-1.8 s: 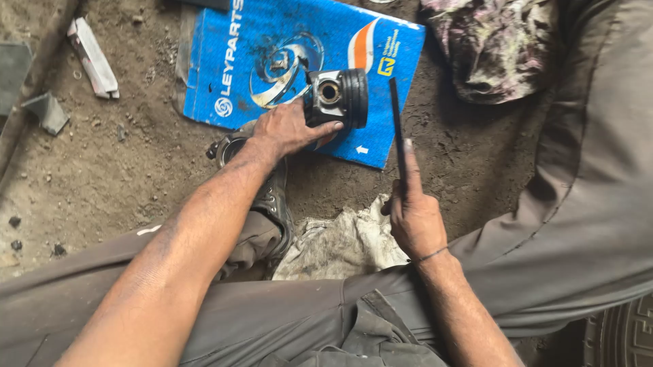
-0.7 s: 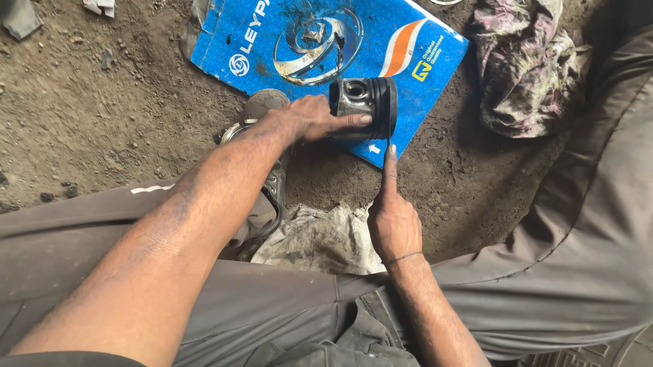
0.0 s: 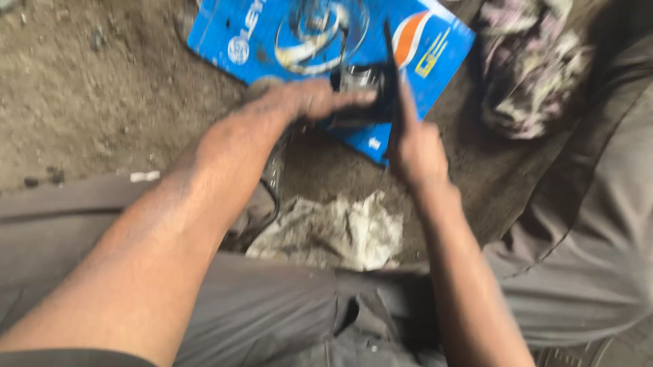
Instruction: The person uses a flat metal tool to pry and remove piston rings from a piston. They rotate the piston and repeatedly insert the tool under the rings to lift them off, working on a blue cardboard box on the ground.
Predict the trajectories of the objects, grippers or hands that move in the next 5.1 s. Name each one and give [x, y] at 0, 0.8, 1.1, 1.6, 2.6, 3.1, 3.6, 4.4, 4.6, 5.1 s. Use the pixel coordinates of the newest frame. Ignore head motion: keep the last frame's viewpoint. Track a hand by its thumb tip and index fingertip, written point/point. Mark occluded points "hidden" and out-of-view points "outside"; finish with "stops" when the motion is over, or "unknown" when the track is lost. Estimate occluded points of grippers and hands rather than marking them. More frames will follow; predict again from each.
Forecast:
piston with connecting rod: [357, 94] [368, 122] [376, 121] [378, 102] [375, 95] [372, 98] [383, 79] [377, 84] [369, 93] [371, 95]
flat metal blade tool: [395, 82] [400, 133] [404, 133] [403, 106] [399, 65] [398, 112] [411, 93] [404, 86] [395, 96] [397, 122]
left hand: [371, 101]/[327, 114] [369, 157]/[348, 79] [368, 124]/[383, 81] [371, 142]/[362, 81] [370, 136]/[363, 71] [367, 132]/[362, 68] [369, 126]/[363, 63] [364, 129]/[361, 69] [364, 126]/[359, 62] [362, 127]/[357, 61]
right hand: [398, 139]/[409, 81] [394, 197]/[406, 142] [392, 185]/[416, 131] [400, 163]/[412, 102] [398, 134]/[411, 75] [396, 168]/[409, 109] [399, 164]/[416, 102] [393, 153]/[407, 95] [394, 163]/[403, 102] [395, 165]/[404, 104]

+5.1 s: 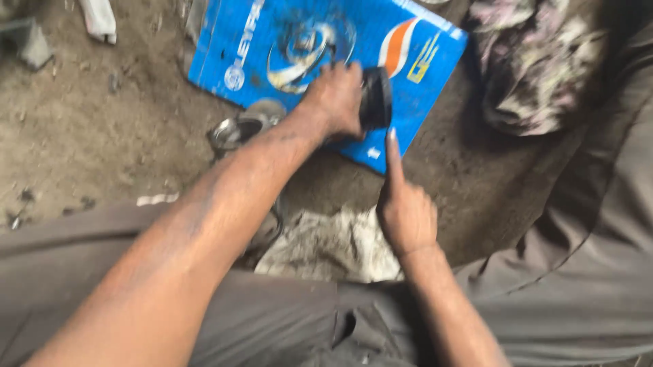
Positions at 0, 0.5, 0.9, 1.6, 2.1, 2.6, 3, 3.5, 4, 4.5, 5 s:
piston with connecting rod: [365, 98] [364, 98] [365, 95] [371, 90] [369, 93] [368, 91] [368, 92] [379, 88] [369, 92] [367, 94] [368, 77]
flat metal blade tool: [390, 124] [384, 76] [382, 73] [395, 107] [386, 66] [391, 93] [390, 97] [401, 108] [388, 73] [389, 102] [401, 135]
left hand: [359, 130]/[350, 66] [359, 137]/[350, 76] [360, 133]/[349, 71] [361, 134]/[354, 72] [365, 132]/[355, 68] [365, 129]/[355, 64] [365, 127]/[359, 61] [367, 129]/[361, 62] [363, 131]/[356, 68] [365, 131]/[355, 65] [360, 111]/[349, 58]
right hand: [391, 167]/[395, 106] [389, 145]/[396, 85] [381, 144]/[394, 88] [396, 167]/[402, 108] [383, 135]/[399, 77] [391, 153]/[398, 93] [392, 158]/[399, 99] [397, 166]/[405, 106] [389, 138]/[397, 75] [394, 171]/[398, 111] [402, 198]/[413, 146]

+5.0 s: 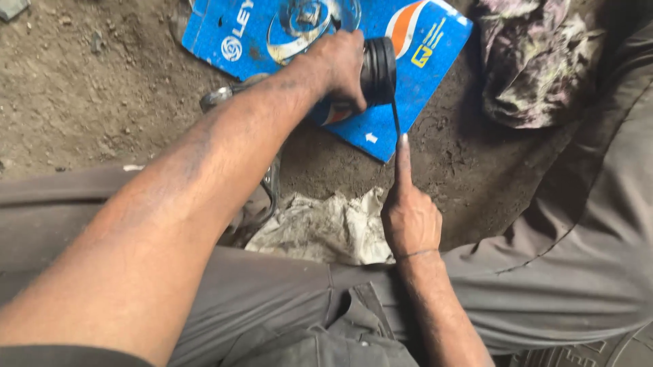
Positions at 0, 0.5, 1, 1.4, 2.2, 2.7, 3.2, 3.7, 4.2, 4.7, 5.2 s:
flat metal blade tool: [398, 131] [392, 135] [398, 118] [396, 120] [396, 123] [395, 124] [394, 123] [419, 127] [473, 114] [408, 117] [400, 116]
left hand: [356, 107]/[347, 54] [359, 110]/[351, 44] [361, 113]/[356, 52] [360, 108]/[354, 41] [360, 113]/[353, 48] [358, 114]/[357, 43] [354, 121]/[356, 50] [356, 122]/[363, 50] [361, 121]/[359, 51] [362, 120]/[358, 50] [359, 117]/[357, 45]
right hand: [397, 194]/[410, 142] [400, 187]/[407, 127] [397, 190]/[407, 134] [396, 181]/[407, 119] [397, 186]/[405, 124] [401, 176]/[407, 109] [393, 184]/[402, 117] [407, 171]/[439, 109] [462, 141]/[475, 118] [405, 140]/[425, 98] [392, 152]/[414, 102]

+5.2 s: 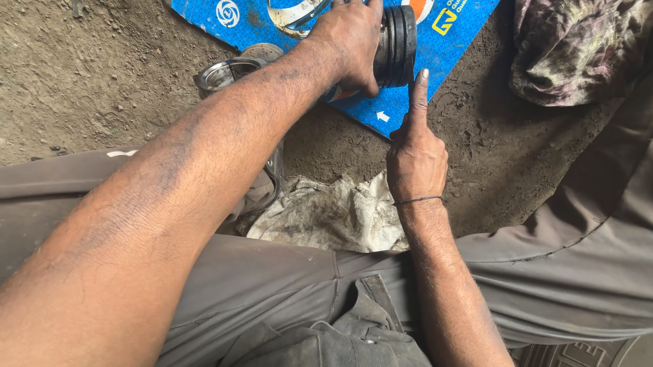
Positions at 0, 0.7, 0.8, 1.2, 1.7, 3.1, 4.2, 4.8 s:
piston with connecting rod: [382, 47] [385, 49] [387, 47] [384, 53] [378, 63] [378, 72] [375, 67] [381, 68]
flat metal blade tool: [411, 92] [412, 59] [413, 52] [414, 73] [409, 73] [407, 80] [405, 74] [407, 53]
left hand: [364, 92]/[364, 6] [371, 90]/[371, 10] [372, 106]/[373, 40] [373, 87]/outside [368, 103]/[374, 20] [364, 108]/[374, 14] [370, 93]/[372, 9] [367, 109]/[373, 23]
right hand: [401, 133]/[429, 75] [404, 120]/[430, 59] [401, 120]/[424, 61] [411, 111]/[439, 39] [399, 115]/[425, 54] [393, 132]/[427, 73] [401, 120]/[422, 55] [395, 110]/[425, 50]

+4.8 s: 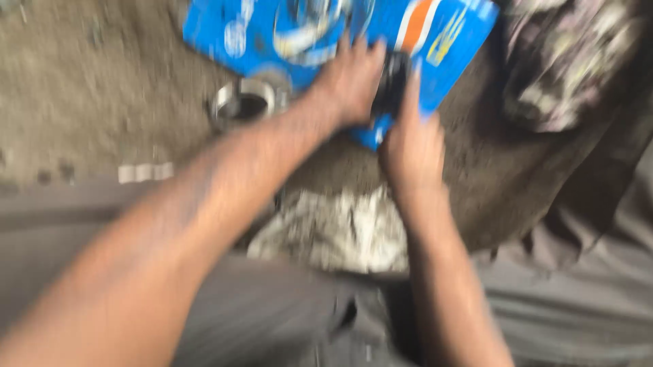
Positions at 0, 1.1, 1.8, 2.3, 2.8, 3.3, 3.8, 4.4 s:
piston with connecting rod: [382, 85] [381, 97] [385, 82] [380, 62] [381, 63] [385, 54] [379, 66] [372, 71]
flat metal blade tool: [407, 73] [409, 83] [412, 73] [412, 77] [409, 91] [416, 55] [409, 62] [415, 100]
left hand: [367, 123]/[375, 41] [360, 115]/[383, 45] [367, 123]/[376, 59] [371, 104]/[367, 32] [375, 96]/[372, 15] [364, 110]/[351, 76] [370, 108]/[365, 37] [368, 115]/[363, 17]
right hand: [395, 126]/[425, 71] [389, 139]/[429, 86] [392, 135]/[425, 84] [403, 124]/[434, 68] [399, 132]/[426, 73] [407, 111]/[437, 55] [388, 124]/[419, 74] [408, 94]/[415, 87]

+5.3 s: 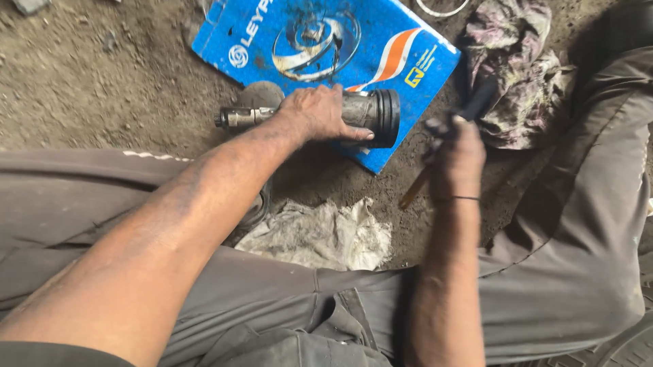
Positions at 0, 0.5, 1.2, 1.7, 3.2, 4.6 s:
piston with connecting rod: [353, 116] [361, 109] [361, 102] [366, 106] [365, 110] [356, 117]
flat metal blade tool: [455, 128] [418, 128] [396, 105] [401, 99] [399, 102] [389, 95]
left hand: [370, 138]/[333, 93] [362, 145]/[352, 65] [357, 139]/[352, 70] [358, 142]/[356, 80] [363, 149]/[355, 85] [353, 149]/[346, 92]
right hand: [463, 119]/[448, 116] [407, 158]/[421, 135] [395, 164]/[416, 114] [395, 154]/[415, 105] [399, 150]/[416, 94] [386, 155]/[408, 103]

